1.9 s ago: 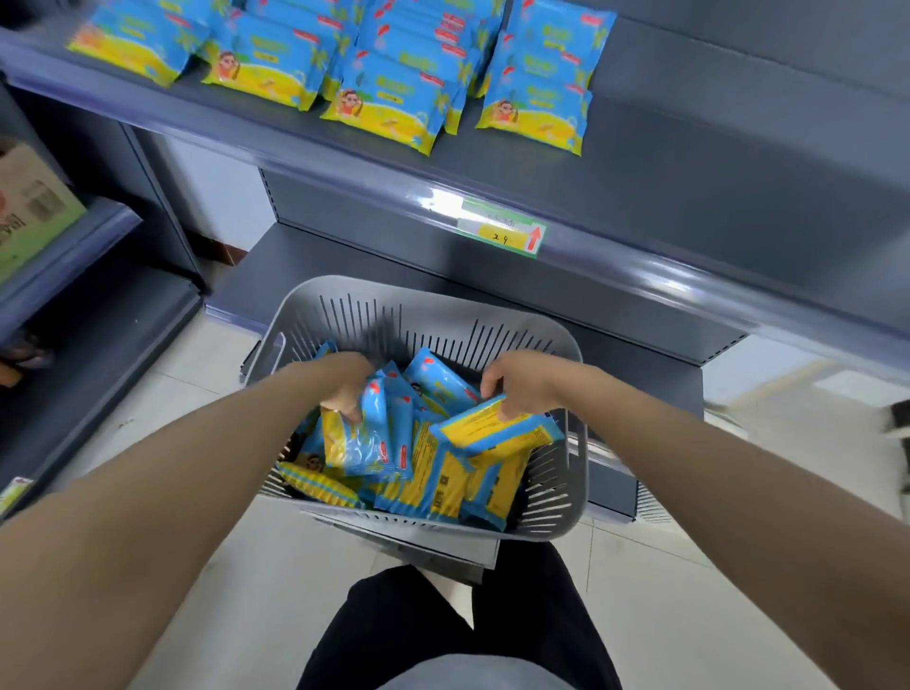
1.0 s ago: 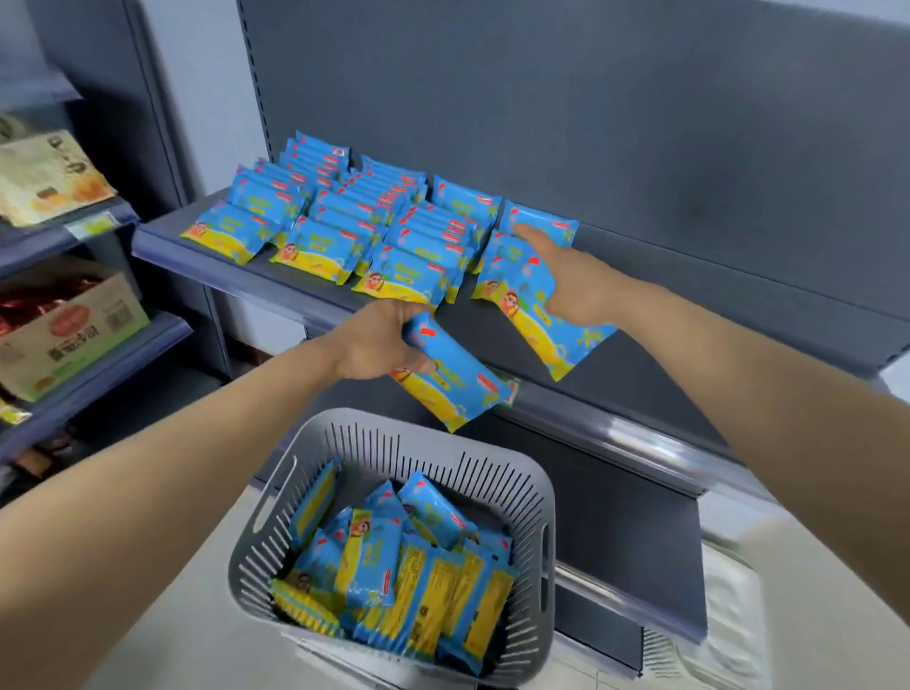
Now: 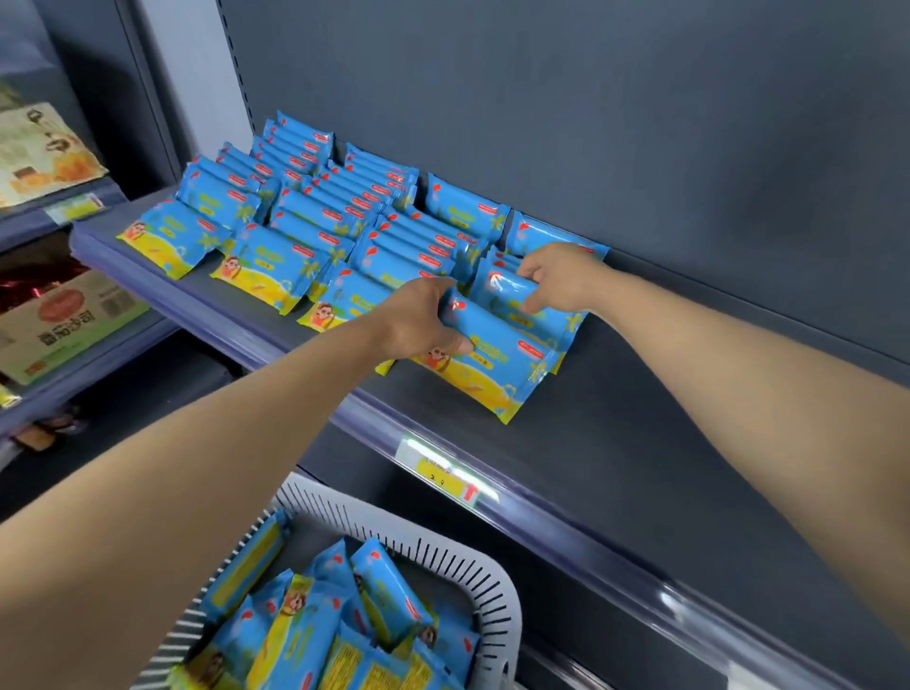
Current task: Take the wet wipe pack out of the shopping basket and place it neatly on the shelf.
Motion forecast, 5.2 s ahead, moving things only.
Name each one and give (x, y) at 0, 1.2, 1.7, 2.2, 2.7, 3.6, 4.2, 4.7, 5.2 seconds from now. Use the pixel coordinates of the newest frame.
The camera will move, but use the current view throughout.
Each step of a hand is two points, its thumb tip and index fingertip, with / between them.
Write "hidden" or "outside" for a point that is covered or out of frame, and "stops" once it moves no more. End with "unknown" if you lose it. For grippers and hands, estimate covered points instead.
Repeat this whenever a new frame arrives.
blue and yellow wet wipe pack: hidden hidden hidden hidden hidden outside (440, 491) (518, 389) (513, 400)
blue and yellow wet wipe pack: (296, 636) (296, 636) (296, 636) (296, 636) (297, 649) (295, 656) (290, 567) (380, 489) (401, 412)
left hand: (467, 348)/(451, 315) (417, 295)/(431, 195) (229, 421)/(244, 257) (273, 602)/(297, 553) (282, 654)/(327, 575) (262, 662)/(336, 602) (266, 561)/(263, 529) (359, 480)/(350, 452) (368, 401)/(368, 376)
right hand: (525, 311)/(533, 283) (549, 247)/(564, 192) (385, 362)/(422, 266) (354, 648)/(367, 650) (384, 689)/(389, 654) (388, 681)/(380, 681) (456, 468)/(467, 462) (536, 409)/(539, 373) (491, 349)/(494, 351)

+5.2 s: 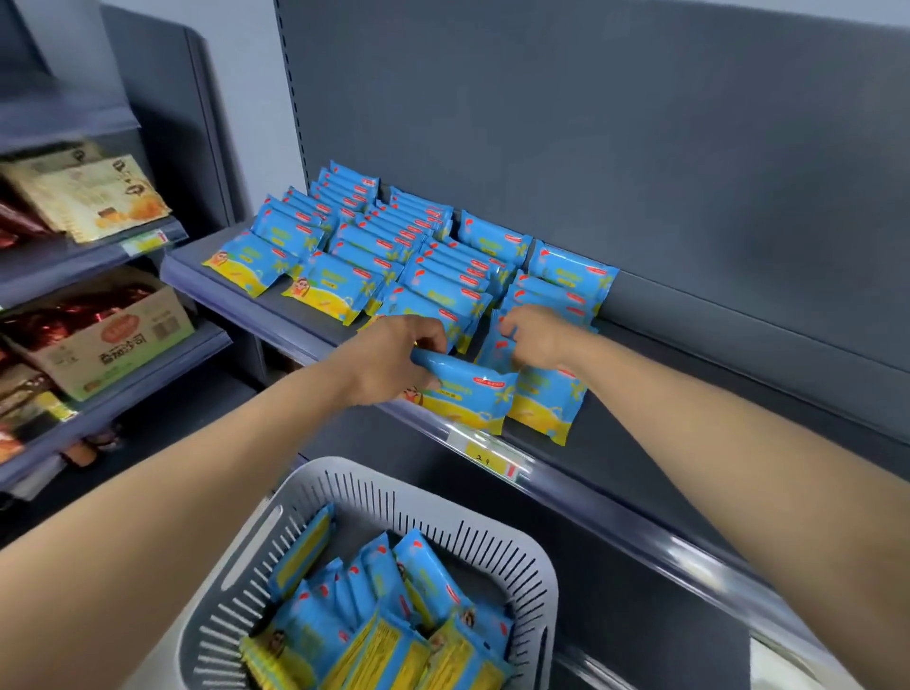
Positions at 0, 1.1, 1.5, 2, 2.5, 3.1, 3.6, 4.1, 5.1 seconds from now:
blue and yellow wet wipe pack: (545, 393) (536, 353) hidden hidden hidden hidden hidden hidden hidden
blue and yellow wet wipe pack: (462, 393) (511, 375) (501, 370) stops
blue and yellow wet wipe pack: hidden hidden hidden hidden hidden (434, 646) (474, 628) (492, 472) (698, 358)
blue and yellow wet wipe pack: hidden hidden hidden hidden hidden (360, 655) (362, 655) (397, 528) (612, 347)
left hand: (436, 384)/(438, 363) (498, 352)/(504, 310) (458, 321)/(462, 283) (379, 495)/(388, 460) (341, 581)/(351, 563) (366, 609)/(379, 579) (383, 641)/(402, 594) (371, 515)/(399, 523) (596, 348)/(605, 329)
right hand: (526, 349)/(529, 352) (578, 315)/(563, 302) (535, 316)/(532, 281) (431, 490)/(435, 456) (388, 654)/(411, 620) (437, 625)/(436, 605) (484, 618)/(491, 605) (520, 478)/(515, 446) (699, 352)/(694, 291)

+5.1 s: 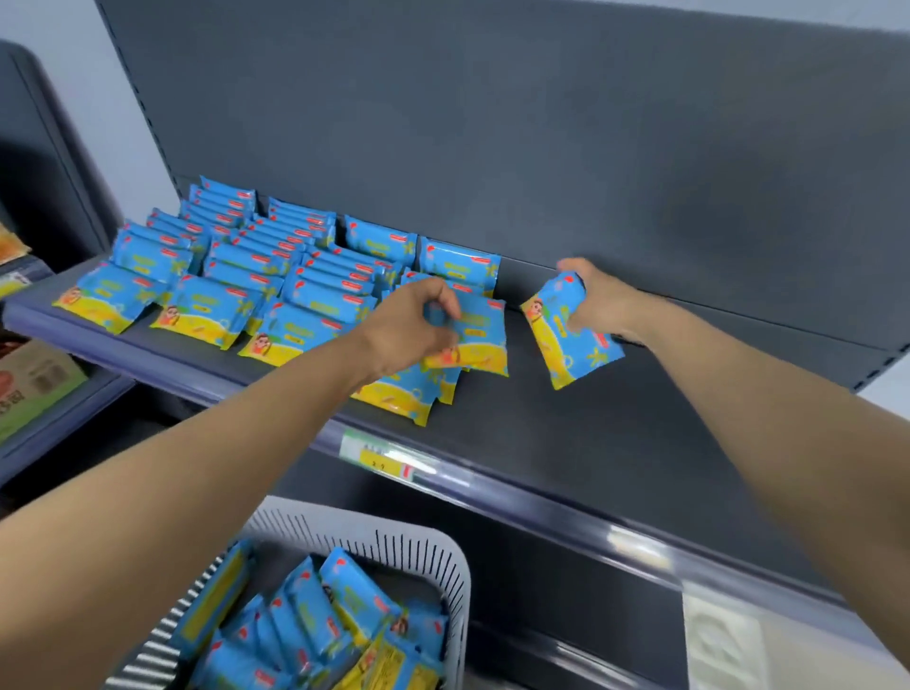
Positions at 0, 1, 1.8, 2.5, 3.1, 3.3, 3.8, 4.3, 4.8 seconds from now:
blue and yellow wet wipe pack: (469, 334) (546, 327) (533, 335) (522, 342) stops
blue and yellow wet wipe pack: hidden hidden hidden hidden outside outside (385, 650) (393, 630) (433, 475)
blue and yellow wet wipe pack: hidden hidden hidden hidden hidden (296, 632) (319, 617) (307, 625) (324, 535)
left hand: (456, 337)/(458, 318) (515, 309)/(520, 285) (394, 363)/(395, 320) (255, 568)/(276, 499) (276, 623)/(298, 586) (276, 606)/(297, 574) (286, 587)/(321, 558) (283, 596)/(290, 581) (301, 503)/(314, 489)
right hand: (570, 326)/(560, 269) (582, 267)/(564, 262) (466, 315)/(464, 296) (341, 520)/(341, 488) (403, 686)/(401, 682) outside/(396, 689) (380, 637)/(389, 640) (397, 596)/(386, 609) (444, 470)/(416, 386)

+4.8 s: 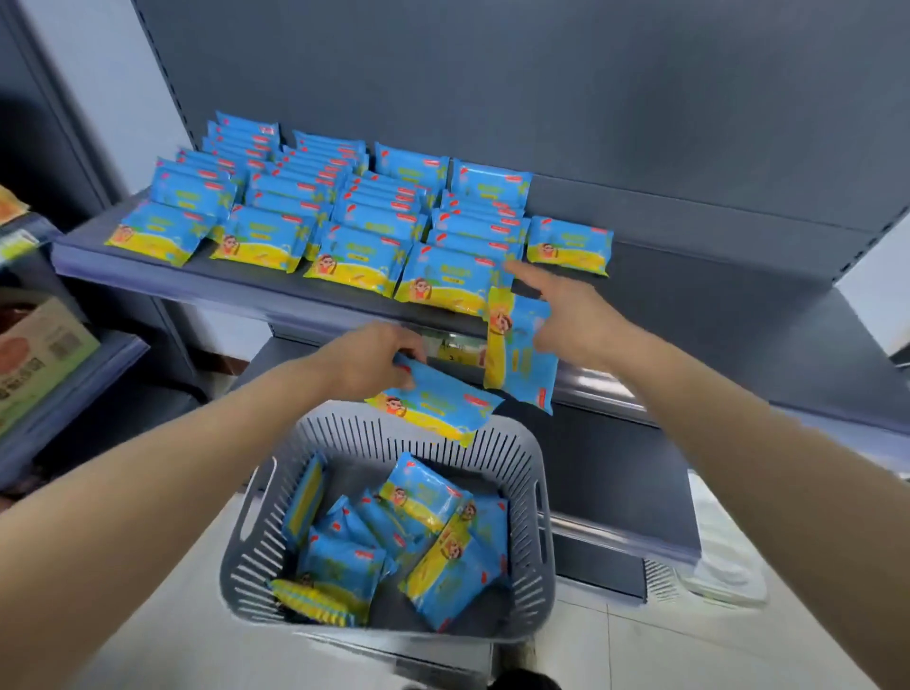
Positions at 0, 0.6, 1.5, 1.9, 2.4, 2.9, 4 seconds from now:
blue and yellow wet wipe pack: (520, 349) (622, 253) (564, 225) stops
blue and yellow wet wipe pack: (438, 401) (580, 281) (572, 267) (568, 253) stops
left hand: (413, 379)/(419, 369) (555, 266)/(559, 255) (555, 239)/(551, 225) (549, 214)/(548, 184) (499, 157)/(493, 80) (414, 397)/(411, 344) (328, 563)/(336, 535)
right hand: (540, 333)/(505, 269) (603, 232)/(602, 218) (587, 186)/(577, 185) (586, 178)/(587, 149) (564, 110)/(576, 28) (439, 386)/(439, 347) (447, 468)/(449, 470)

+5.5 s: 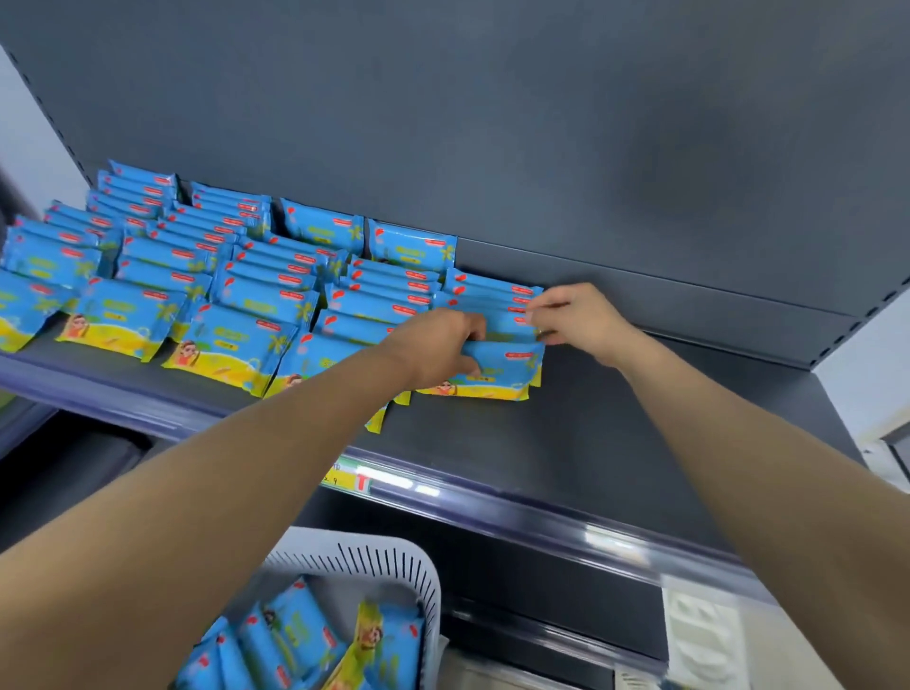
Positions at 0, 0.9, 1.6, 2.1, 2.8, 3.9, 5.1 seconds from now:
blue and yellow wet wipe pack: (495, 324) (450, 364) hidden hidden hidden hidden hidden
blue and yellow wet wipe pack: (491, 370) (465, 371) stops
blue and yellow wet wipe pack: outside outside outside outside outside (452, 473) (491, 349)
blue and yellow wet wipe pack: hidden hidden outside outside outside (255, 626) (455, 431)
left hand: (479, 368)/(473, 347) (371, 312)/(381, 238) outside (185, 658)/(210, 591) outside/(238, 631) (283, 564)/(282, 541) (446, 402)/(448, 370)
right hand: (526, 323)/(525, 318) (464, 268)/(480, 204) (17, 485)/(47, 347) (323, 673)/(323, 684) outside (449, 453)/(430, 407) (479, 313)/(472, 298)

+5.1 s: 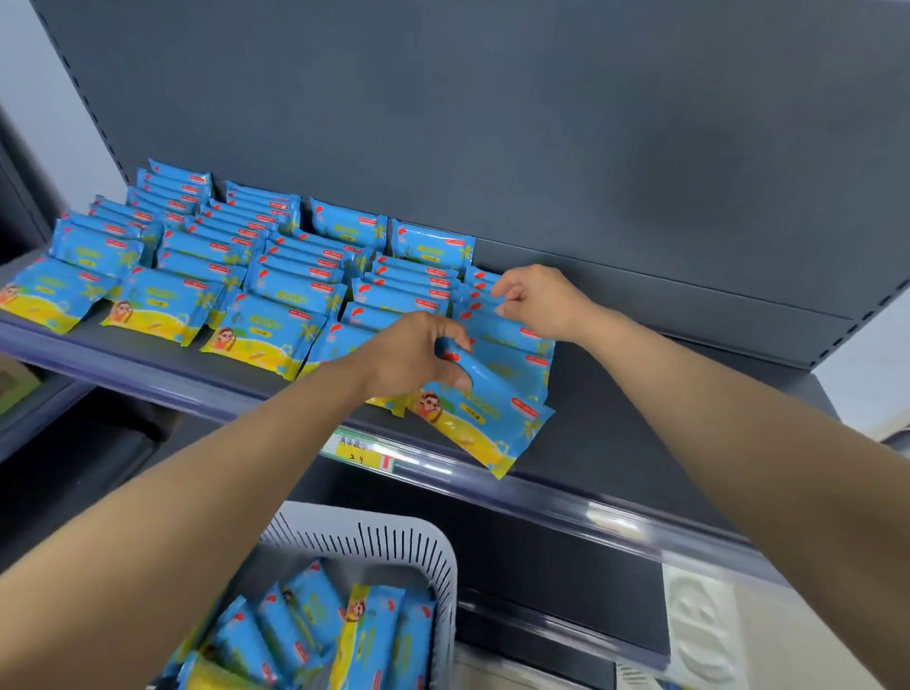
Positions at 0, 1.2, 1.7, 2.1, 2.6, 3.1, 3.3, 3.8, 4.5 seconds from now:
blue and yellow wet wipe pack: (508, 341) (484, 388) hidden hidden hidden hidden hidden hidden hidden
blue and yellow wet wipe pack: (367, 637) (367, 637) (358, 648) (362, 646) (370, 582) (558, 391) (652, 353) (663, 322) (633, 331)
blue and yellow wet wipe pack: outside outside outside outside outside (381, 520) (499, 461) (635, 306) (648, 317)
left hand: (470, 385)/(472, 356) (247, 598)/(263, 557) outside/(235, 656) outside/(215, 672) (234, 614)/(245, 603) (391, 426)/(411, 399) (486, 385)/(494, 357) (579, 304)/(573, 294) (594, 323)/(592, 310)
right hand: (499, 306)/(492, 292) (353, 578)/(359, 573) (344, 663)/(386, 620) (355, 665)/(378, 648) (375, 574)/(379, 585) (569, 385)/(575, 383) (666, 346)/(666, 343) (682, 326)/(680, 311) (649, 290)/(656, 282)

